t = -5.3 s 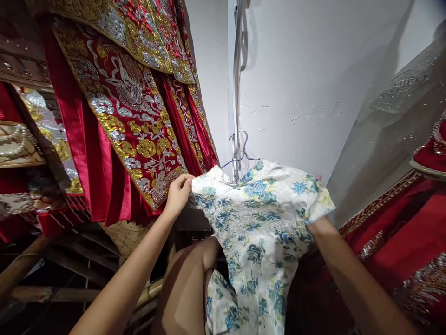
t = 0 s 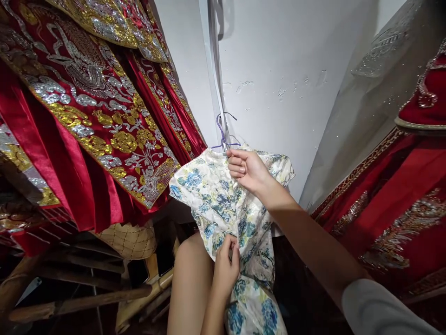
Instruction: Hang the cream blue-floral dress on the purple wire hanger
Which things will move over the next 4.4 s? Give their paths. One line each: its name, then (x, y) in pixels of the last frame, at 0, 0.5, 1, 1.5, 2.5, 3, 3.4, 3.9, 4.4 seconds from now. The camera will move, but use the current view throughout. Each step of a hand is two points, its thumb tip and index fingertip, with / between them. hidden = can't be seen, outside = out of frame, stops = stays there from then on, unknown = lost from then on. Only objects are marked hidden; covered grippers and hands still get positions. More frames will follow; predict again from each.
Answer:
cream blue-floral dress: (236, 221) (239, 226) (237, 230) (249, 252) (246, 273) (247, 272) (237, 236) (236, 236) (233, 232)
purple wire hanger: (224, 144) (224, 144) (224, 144) (224, 144) (224, 144) (224, 144) (224, 144) (231, 162) (239, 163)
left hand: (239, 243)/(239, 251) (229, 160)/(230, 162) (170, 193)/(172, 198) (217, 214)/(221, 218) (239, 253)/(236, 273) (247, 251)/(236, 262) (204, 243)/(209, 247) (182, 202)/(187, 195) (197, 170)/(197, 160)
right hand: (229, 151)/(228, 156) (230, 163)/(234, 175) (238, 201)/(243, 213) (260, 228)/(267, 243) (257, 255)/(254, 243) (237, 235)/(230, 244) (242, 165)/(237, 168) (255, 174)/(267, 183) (247, 211)/(241, 181)

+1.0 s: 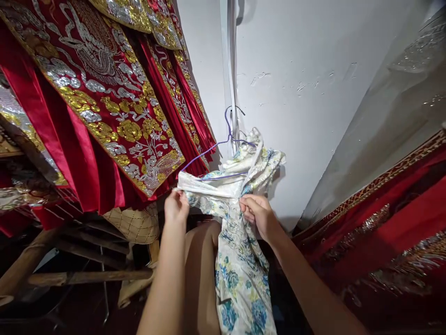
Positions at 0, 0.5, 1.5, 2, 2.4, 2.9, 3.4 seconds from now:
cream blue-floral dress: (238, 228) (248, 252) (243, 274) (244, 273) (237, 234) (236, 234) (234, 230)
purple wire hanger: (229, 156) (229, 156) (229, 156) (229, 156) (229, 156) (238, 158) (247, 159)
left hand: (175, 183)/(176, 189) (219, 210)/(223, 215) (238, 252)/(232, 270) (246, 251)/(234, 261) (204, 237)/(209, 241) (186, 193)/(191, 187) (203, 163)/(204, 153)
right hand: (242, 199)/(246, 212) (262, 229)/(268, 245) (257, 258)/(254, 244) (237, 235)/(229, 242) (249, 163)/(244, 165) (263, 172)/(275, 183) (251, 211)/(247, 179)

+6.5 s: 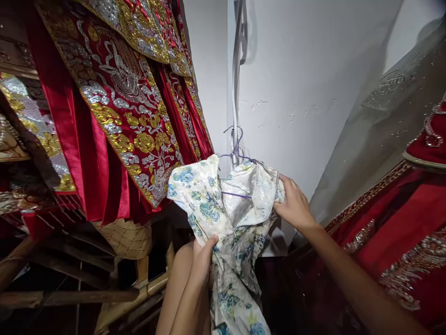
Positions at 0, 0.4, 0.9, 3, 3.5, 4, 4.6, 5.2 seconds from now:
cream blue-floral dress: (229, 234) (233, 240) (232, 241) (236, 231) (250, 267) (251, 290) (230, 241) (241, 248)
purple wire hanger: (237, 174) (239, 170) (239, 170) (239, 170) (239, 170) (239, 170) (239, 170) (258, 169)
left hand: (217, 234)/(210, 222) (215, 244)/(208, 232) (223, 248)/(210, 238) unknown
right hand: (274, 197)/(275, 177) (267, 220)/(274, 212) (243, 241)/(244, 255) (249, 224)/(253, 232) (261, 250)/(256, 264) (259, 262)/(256, 262) (247, 180)/(243, 181) (264, 198)/(268, 205)

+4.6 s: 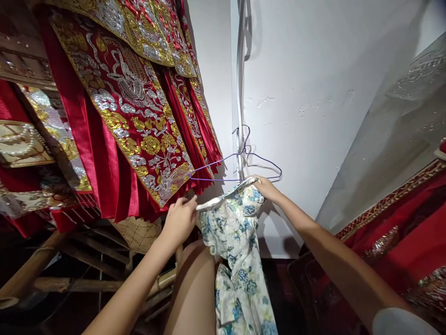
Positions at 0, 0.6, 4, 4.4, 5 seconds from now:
cream blue-floral dress: (236, 242) (245, 250) (241, 249) (228, 250) (226, 247)
purple wire hanger: (238, 167) (260, 171) hidden (234, 171) (234, 158)
left hand: (196, 211)/(197, 216) (201, 177)/(205, 164) unknown
right hand: (254, 180)/(249, 182) (270, 199)/(274, 207) (277, 281)/(265, 270) (255, 252)/(260, 269) (246, 238)/(244, 256)

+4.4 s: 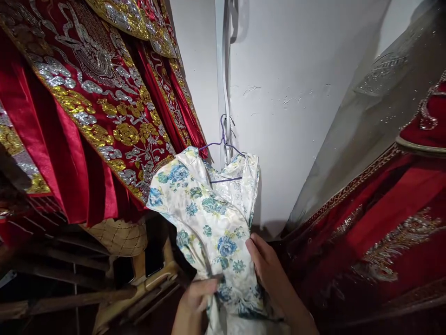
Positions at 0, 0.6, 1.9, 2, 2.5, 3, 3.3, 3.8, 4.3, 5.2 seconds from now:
cream blue-floral dress: (220, 242) (217, 238) (223, 227) (222, 225) (222, 227) (228, 221) (234, 232) (240, 269) (237, 253) (238, 246)
purple wire hanger: (224, 162) (223, 148) stops
right hand: (246, 240)/(251, 255) (237, 228)/(236, 245) (235, 153)/(235, 160) (234, 159)/(231, 165) (224, 173)/(223, 181) (232, 217)/(235, 228) (242, 230)/(247, 245) (249, 223)/(235, 231) (256, 194)/(263, 193) (297, 190)/(306, 180)

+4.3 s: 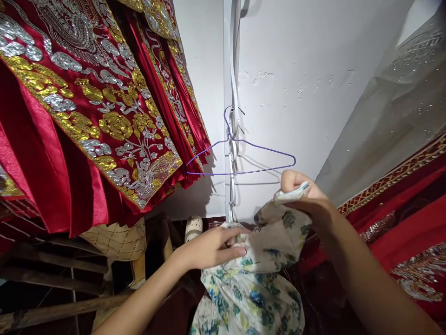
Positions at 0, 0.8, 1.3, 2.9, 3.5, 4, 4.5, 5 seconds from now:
cream blue-floral dress: (251, 270) (252, 261) (262, 240) (249, 223) (255, 214) (195, 255) (240, 210) (242, 228)
purple wire hanger: (234, 157) (234, 157) (234, 157) (233, 151) (229, 132) (151, 200) (239, 126) (228, 154)
left hand: (248, 251)/(249, 237) (236, 236)/(219, 240) (250, 213)/(246, 219) (187, 162)/(189, 161) (196, 157)/(198, 162) (166, 170)/(194, 167) (177, 186)/(201, 181) (214, 221)/(208, 214)
right hand: (276, 199)/(283, 198) (325, 193)/(336, 181) (298, 146)/(292, 151) (271, 145)/(269, 144) (289, 102)/(277, 117) (238, 177)/(232, 166) (316, 145)/(312, 151) (307, 180)/(298, 181)

